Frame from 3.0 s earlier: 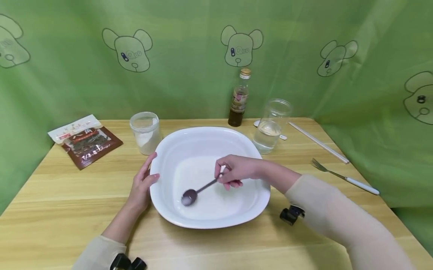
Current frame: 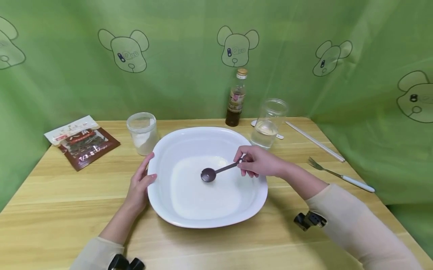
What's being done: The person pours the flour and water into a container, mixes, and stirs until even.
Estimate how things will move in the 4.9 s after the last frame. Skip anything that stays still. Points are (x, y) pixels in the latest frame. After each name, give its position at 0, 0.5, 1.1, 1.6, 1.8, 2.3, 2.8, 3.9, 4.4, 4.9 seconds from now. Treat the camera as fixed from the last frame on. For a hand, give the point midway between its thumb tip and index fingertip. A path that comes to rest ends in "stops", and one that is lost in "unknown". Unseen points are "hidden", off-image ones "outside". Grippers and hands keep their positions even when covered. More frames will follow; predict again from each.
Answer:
dark brown long-handled spoon: (222, 170) (222, 163) (224, 154) (231, 143) (237, 138) (259, 129) (287, 133) (280, 165) stops
right hand: (248, 164) (247, 158) (250, 151) (263, 141) (270, 137) (295, 131) (319, 141) (307, 168) (304, 170) (306, 173)

